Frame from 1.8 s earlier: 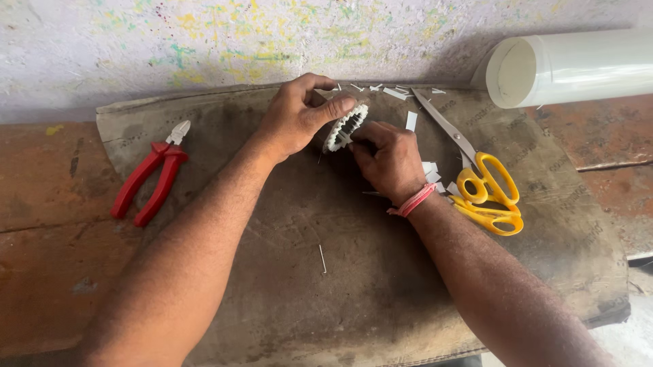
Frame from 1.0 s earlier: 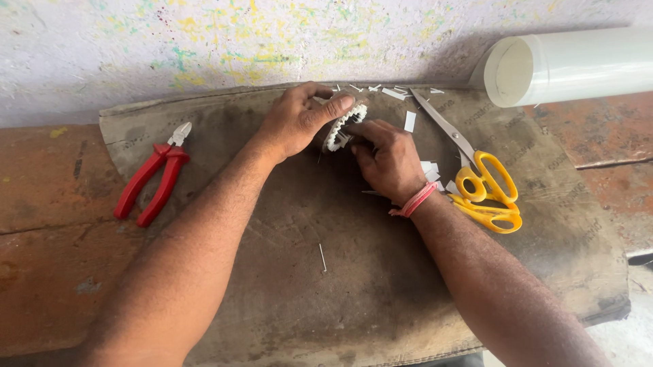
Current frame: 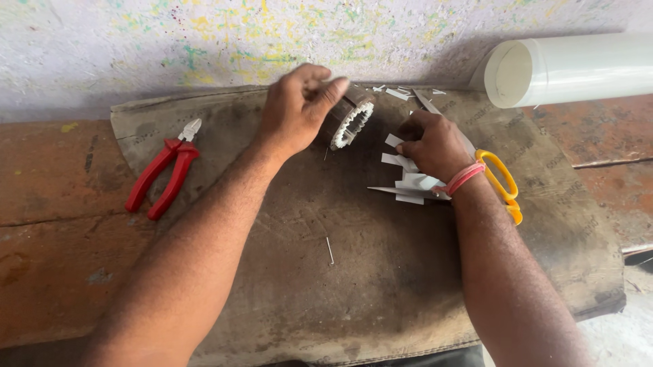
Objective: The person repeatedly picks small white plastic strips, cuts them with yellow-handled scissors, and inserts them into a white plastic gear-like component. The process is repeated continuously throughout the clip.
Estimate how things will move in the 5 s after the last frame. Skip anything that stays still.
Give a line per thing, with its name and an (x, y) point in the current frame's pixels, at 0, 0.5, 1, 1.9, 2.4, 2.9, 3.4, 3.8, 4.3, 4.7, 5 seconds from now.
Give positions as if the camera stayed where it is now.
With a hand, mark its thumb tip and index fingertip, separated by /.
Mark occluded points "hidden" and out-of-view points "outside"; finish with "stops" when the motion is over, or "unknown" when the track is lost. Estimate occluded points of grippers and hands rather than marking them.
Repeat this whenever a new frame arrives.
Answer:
large yellow-handled scissors: (476, 156) (476, 156) (476, 156) (397, 169) (393, 162) (395, 158) (396, 157) (399, 157) (427, 146) (490, 153) (496, 161)
small white plastic strip: (395, 142) (381, 138) (359, 112) (332, 74) (361, 29) (364, 32) (368, 30) (371, 30) (373, 8) (407, 49) (398, 100)
left hand: (344, 85)/(331, 78) (383, 141)/(388, 130) (356, 108)/(356, 109) (340, 71)/(339, 64) (374, 24)/(372, 15) (378, 27)/(376, 19) (382, 24)/(381, 19) (385, 26)/(384, 19) (390, 3)/outside (398, 44)/(414, 34) (390, 87)/(399, 87)
right hand: (401, 148)/(404, 131) (395, 146)/(411, 130) (461, 135)/(468, 126) (399, 210)/(392, 151) (390, 207)/(389, 152) (387, 206)/(391, 149) (387, 205)/(393, 150) (389, 207)/(394, 150) (409, 188)/(429, 142) (486, 168)/(491, 159) (433, 134)/(441, 102)

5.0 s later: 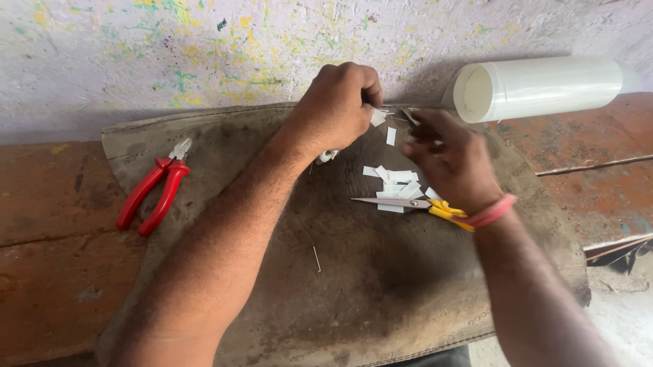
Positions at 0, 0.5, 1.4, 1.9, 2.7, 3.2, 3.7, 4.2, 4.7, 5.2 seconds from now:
large yellow-handled scissors: (412, 118) (412, 118) (412, 118) (412, 118) (412, 118) (412, 118) (412, 118) (412, 118) (462, 170) (391, 171)
gear-like ring with white inserts: (328, 155) (328, 155) (336, 141) (333, 145) stops
small white plastic strip: (377, 116) (354, 137) hidden hidden hidden hidden hidden hidden hidden hidden
small white plastic strip: hidden hidden hidden hidden hidden (394, 163) (402, 129) (391, 95) (361, 86) (350, 77)
left hand: (369, 105)/(377, 105) (355, 95)/(338, 95) (357, 117)/(327, 130) (357, 124)/(332, 123) (380, 195)/(338, 183) (398, 226)/(364, 203) (412, 142)/(390, 120) (384, 102)/(383, 103) (360, 87)/(355, 92) (353, 76)/(352, 79)
right hand: (409, 146)/(414, 118) (363, 144)/(365, 137) (347, 154)/(336, 144) (403, 132)/(403, 126) (379, 172)/(386, 165) (383, 148)/(386, 141) (417, 119)/(422, 108) (434, 120)/(436, 115) (460, 183)/(469, 166) (396, 215)/(391, 159)

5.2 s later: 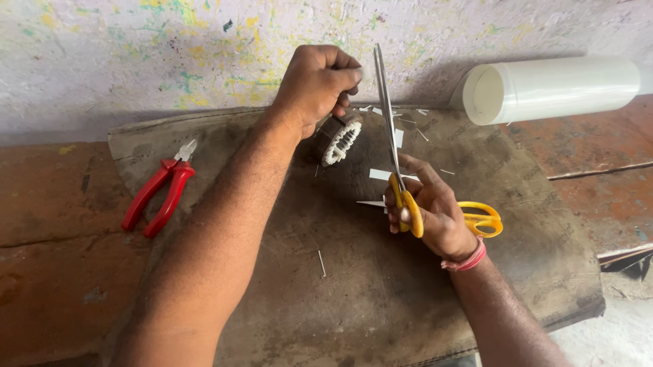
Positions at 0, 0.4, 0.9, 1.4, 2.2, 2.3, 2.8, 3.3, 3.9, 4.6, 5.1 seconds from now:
large yellow-handled scissors: (395, 168) (385, 175) (383, 175) (384, 175) (427, 163) (438, 162) (449, 162) (459, 161) stops
small white plastic strip: (354, 74) (360, 77) (360, 77) (362, 77) (367, 58) (375, 62) (377, 111) (354, 136) hidden hidden hidden
left hand: (357, 74)/(356, 77) (357, 75)/(355, 83) (354, 75)/(356, 81) (356, 75)/(358, 82) (364, 56)/(372, 56) (366, 62)/(379, 57) (367, 101)/(374, 102) (363, 91)/(359, 92) (341, 117)/(325, 111) (339, 115)/(329, 126) (339, 115)/(329, 138)
right hand: (400, 213)/(394, 157) (391, 226)/(386, 165) (385, 222)/(384, 164) (385, 223)/(384, 164) (413, 192)/(430, 157) (432, 186)/(442, 159) (408, 148)/(415, 119) (364, 142)/(365, 136) (350, 148)/(348, 140) (348, 154)/(349, 144) (342, 155)/(348, 141)

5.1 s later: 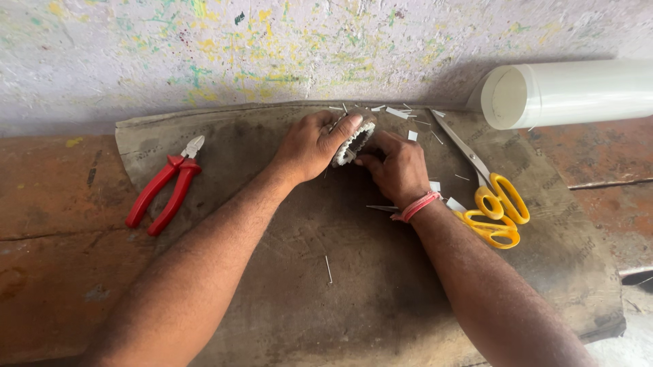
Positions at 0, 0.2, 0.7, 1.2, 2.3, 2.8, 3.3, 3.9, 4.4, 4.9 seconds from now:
large yellow-handled scissors: (484, 171) (484, 171) (484, 171) (484, 171) (484, 171) (482, 177) (413, 190) (399, 189) (400, 187) (405, 189)
gear-like ring with white inserts: (352, 142) (352, 143) (356, 146) (356, 156) stops
small white plastic strip: (412, 136) (412, 136) (412, 136) (412, 143) (373, 146) (356, 136) (357, 119) (379, 89) stops
left hand: (357, 120)/(344, 142) (357, 121)/(344, 142) (357, 120)/(349, 123) (332, 101)/(328, 123) (374, 145)/(371, 144) (367, 132)/(359, 136) (353, 118)/(353, 120) (377, 89)/(378, 96) (381, 85)/(381, 96) (391, 88)/(391, 96)
right hand: (358, 161)/(365, 146) (357, 160)/(364, 144) (416, 136)/(420, 124) (414, 153)/(413, 131) (405, 146)/(404, 136) (479, 194)/(491, 177) (414, 232)/(415, 173) (402, 240)/(395, 178) (401, 239)/(397, 176) (403, 244)/(403, 178)

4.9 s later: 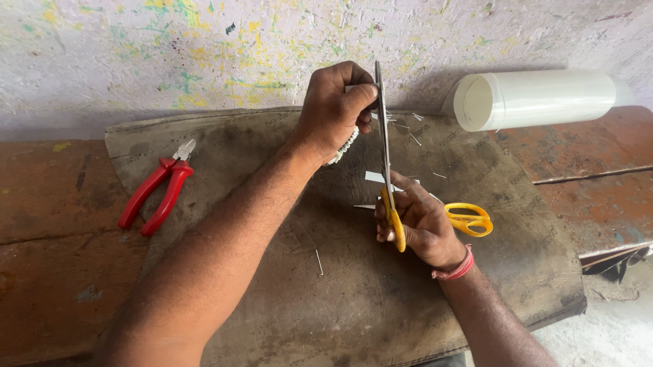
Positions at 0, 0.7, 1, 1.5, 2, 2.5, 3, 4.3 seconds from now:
large yellow-handled scissors: (388, 180) (453, 168) (472, 174) stops
small white plastic strip: (362, 89) (377, 65) (384, 107) (374, 126) (346, 147) hidden hidden hidden
left hand: (373, 90)/(372, 97) (374, 64)/(385, 61) (381, 102)/(383, 95) (366, 119)/(369, 120) (356, 112)/(325, 131) (359, 116)/(342, 135) (360, 116)/(337, 135) (367, 71)/(344, 83)
right hand: (388, 232)/(386, 172) (442, 190)/(455, 166) (480, 186)/(474, 174) (379, 128)/(383, 121) (357, 151)/(354, 142) (350, 153)/(345, 144) (357, 156)/(353, 145) (383, 182)/(384, 169)

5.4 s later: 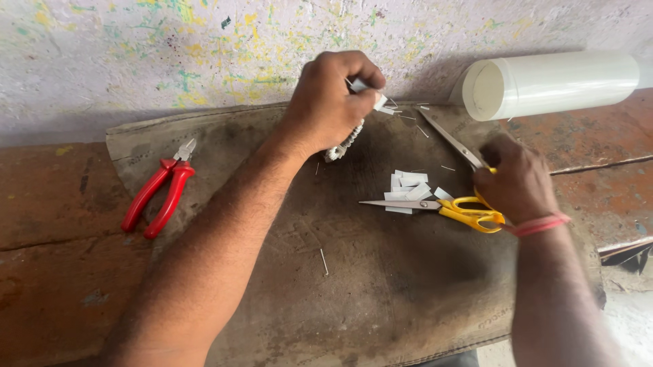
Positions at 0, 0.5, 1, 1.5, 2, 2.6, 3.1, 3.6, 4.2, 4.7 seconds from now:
large yellow-handled scissors: (477, 165) (464, 153) (384, 159) (376, 166) (376, 166) (382, 177) (442, 157) (467, 166) stops
small white plastic strip: (367, 93) (351, 66) (335, 61) (337, 55) (338, 56) (346, 65) (353, 57) (373, 114) (355, 145) (346, 142)
left hand: (380, 89)/(380, 86) (357, 64)/(357, 55) (345, 54)/(342, 51) (343, 53)/(341, 50) (346, 54)/(343, 49) (358, 62)/(356, 58) (366, 52)/(357, 49) (369, 100)/(375, 95) (353, 93)/(327, 111) (360, 102)/(332, 128)
right hand: (477, 164)/(481, 150) (473, 169)/(473, 135) (393, 209)/(383, 153) (382, 211)/(374, 160) (378, 214)/(374, 159) (383, 221)/(381, 168) (438, 190)/(443, 162) (411, 154)/(417, 124) (366, 148)/(369, 142) (353, 144)/(353, 136)

